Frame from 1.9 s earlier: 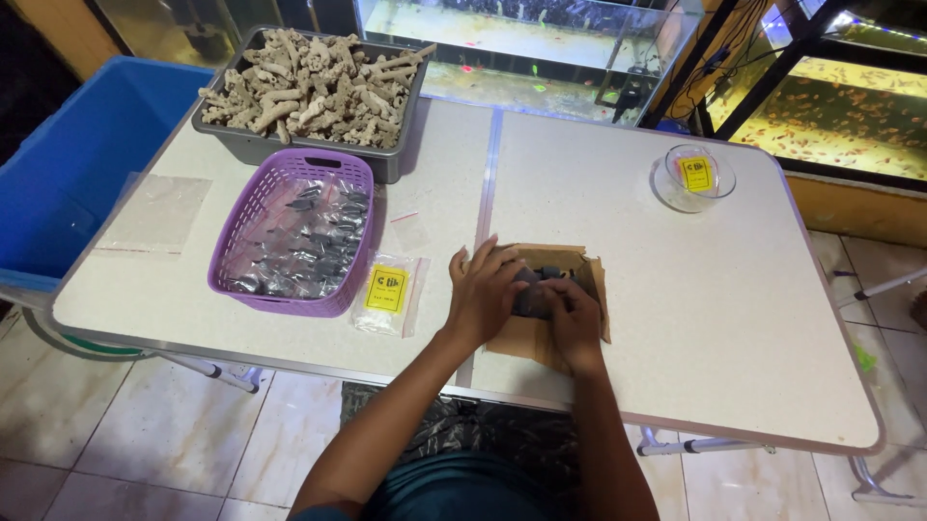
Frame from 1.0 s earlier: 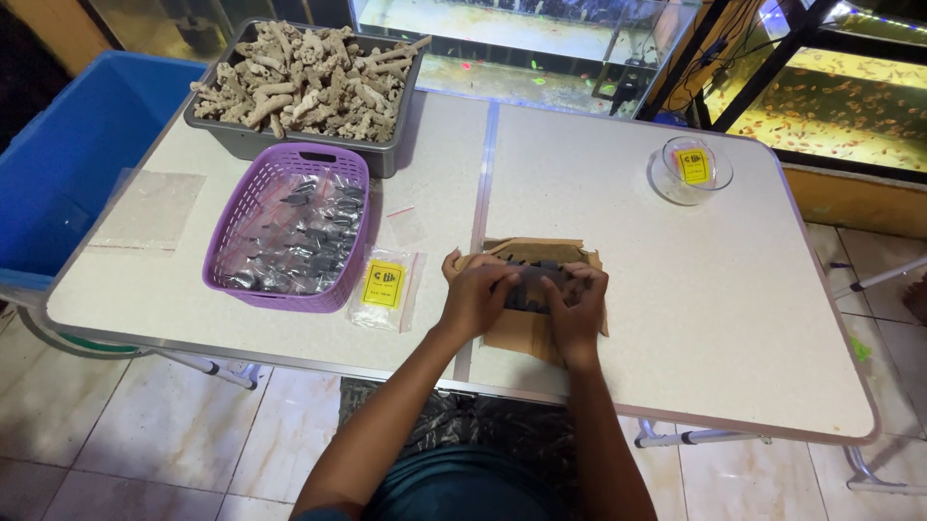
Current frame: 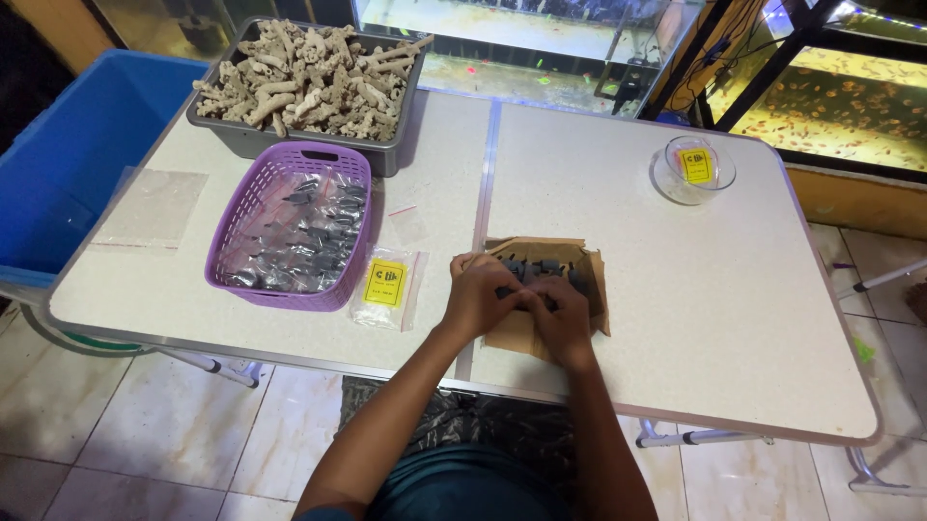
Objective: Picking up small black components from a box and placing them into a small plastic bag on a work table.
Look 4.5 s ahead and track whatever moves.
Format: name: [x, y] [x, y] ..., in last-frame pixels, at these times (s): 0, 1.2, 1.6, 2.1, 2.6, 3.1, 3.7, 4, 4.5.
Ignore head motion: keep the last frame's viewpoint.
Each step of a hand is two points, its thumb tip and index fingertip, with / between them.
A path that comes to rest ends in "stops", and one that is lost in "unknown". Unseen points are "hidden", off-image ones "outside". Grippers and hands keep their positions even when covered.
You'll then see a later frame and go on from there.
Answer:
left hand: [523, 296]/[521, 290] [525, 290]/[518, 290] [524, 289]/[519, 288] [525, 286]/[517, 285] [527, 287]/[518, 287] [548, 323]/[539, 267] [542, 320]/[545, 277] [540, 316]/[544, 273] [536, 311]/[538, 270]
right hand: [520, 290]/[523, 293] [538, 288]/[532, 290] [536, 289]/[533, 289] [538, 291]/[537, 284] [534, 288]/[536, 281] [544, 288]/[546, 279] [543, 293]/[552, 273] [554, 285]/[562, 272] [546, 288]/[539, 281]

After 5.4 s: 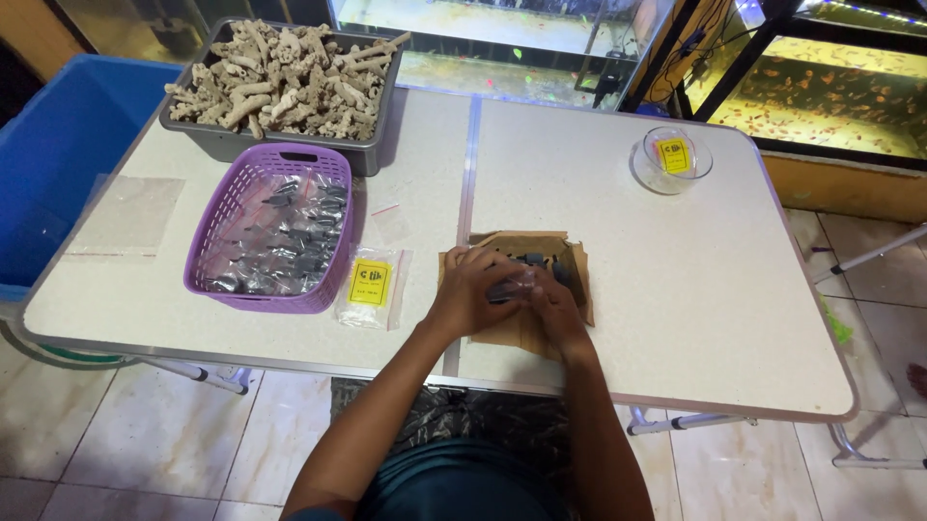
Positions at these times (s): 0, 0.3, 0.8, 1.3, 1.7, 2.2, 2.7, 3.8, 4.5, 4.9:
left hand: [522, 305]/[525, 270] [525, 304]/[529, 270] [524, 304]/[525, 273] [518, 304]/[523, 276] [525, 301]/[518, 269] [527, 298]/[516, 265] [527, 298]/[516, 264] [525, 295]/[512, 262] [516, 290]/[507, 273] [508, 279]/[495, 277]
right hand: [532, 276]/[511, 282] [507, 299]/[505, 276] [508, 293]/[493, 302] [509, 298]/[514, 317] [523, 287]/[523, 281] [560, 282]/[578, 275] [539, 265]/[546, 254] [541, 276]/[555, 272] [560, 266]/[542, 263] [512, 291]/[523, 260]

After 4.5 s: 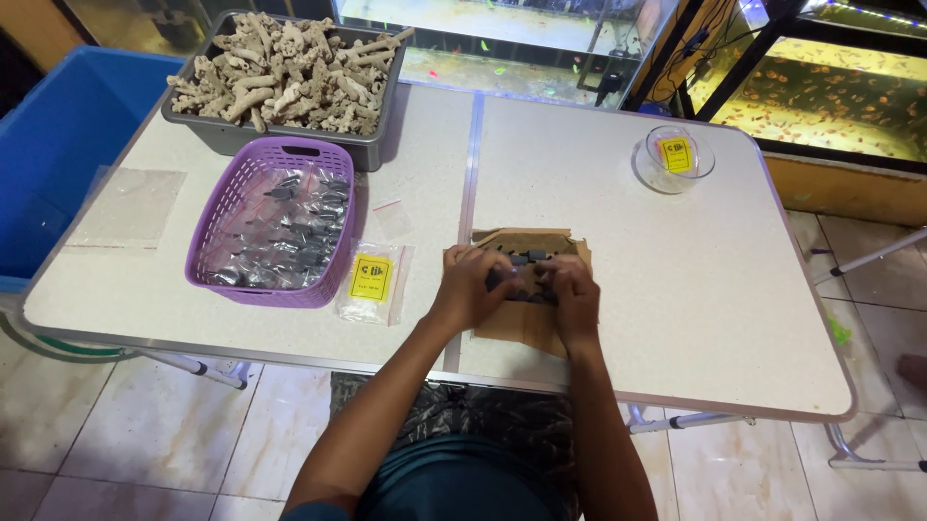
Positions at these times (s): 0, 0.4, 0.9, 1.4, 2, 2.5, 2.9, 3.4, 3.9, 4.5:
right hand: [561, 263]/[543, 260] [513, 288]/[525, 257] [514, 282]/[517, 266] [519, 286]/[527, 270] [520, 286]/[531, 277] [526, 285]/[528, 272] [514, 285]/[520, 270] [518, 279]/[521, 268] [515, 279]/[521, 276] [517, 282]/[522, 277]

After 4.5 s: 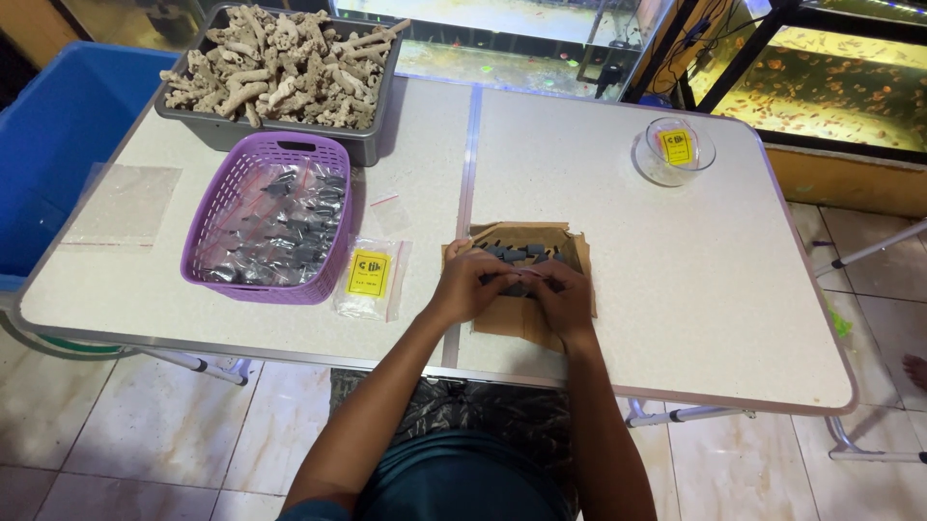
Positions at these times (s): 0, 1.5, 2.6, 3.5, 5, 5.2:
small clear zip bag: [519, 276] [517, 277] [517, 277] [518, 274] [510, 272] [477, 251]
left hand: [517, 279]/[518, 273] [513, 277]/[515, 268] [515, 276]/[516, 271] [511, 270]/[513, 265] [511, 264]/[513, 256] [478, 242]/[482, 239]

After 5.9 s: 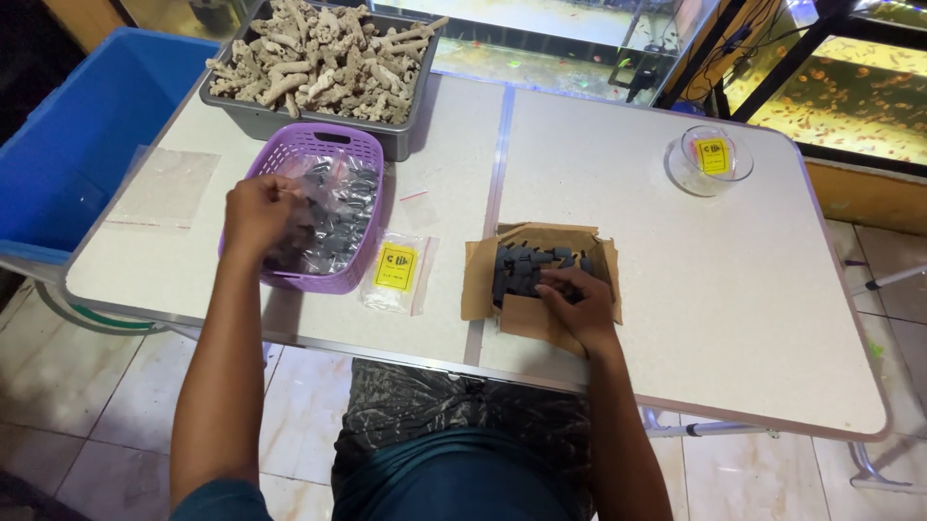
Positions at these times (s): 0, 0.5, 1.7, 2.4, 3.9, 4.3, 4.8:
small clear zip bag: [417, 210] [417, 210] [557, 268] [549, 279] stops
left hand: [292, 195]/[299, 189] [385, 208]/[385, 197] [550, 275]/[546, 279] [546, 256]/[550, 257] [536, 276]/[546, 271] [545, 283]/[547, 278] [544, 287]/[545, 278]
right hand: [537, 288]/[541, 272] [538, 288]/[543, 273] [569, 274]/[553, 273] [561, 272]/[558, 272] [543, 281]/[548, 278] stops

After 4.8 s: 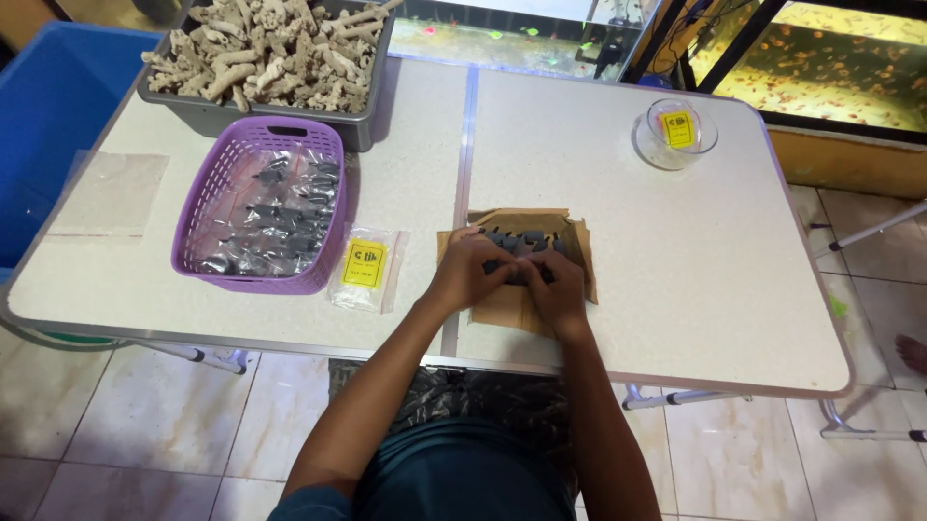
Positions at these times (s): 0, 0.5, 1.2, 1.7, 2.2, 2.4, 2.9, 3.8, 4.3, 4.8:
small black component: hidden hidden hidden hidden hidden hidden hidden hidden [549, 244] [530, 253]
left hand: [515, 270]/[516, 261] [516, 270]/[513, 267] [517, 259]/[505, 262] [530, 293]/[525, 235] [531, 280]/[542, 237] [528, 281]/[534, 237] [528, 282]/[526, 245] [533, 276]/[532, 237] stops
right hand: [517, 259]/[521, 259] [523, 264]/[522, 264] [522, 267]/[525, 256] [530, 261]/[530, 259] [531, 254]/[526, 265] [533, 258]/[528, 274] [544, 248]/[537, 262] [543, 266]/[540, 266] [564, 239]/[567, 236] [545, 250]/[552, 245]

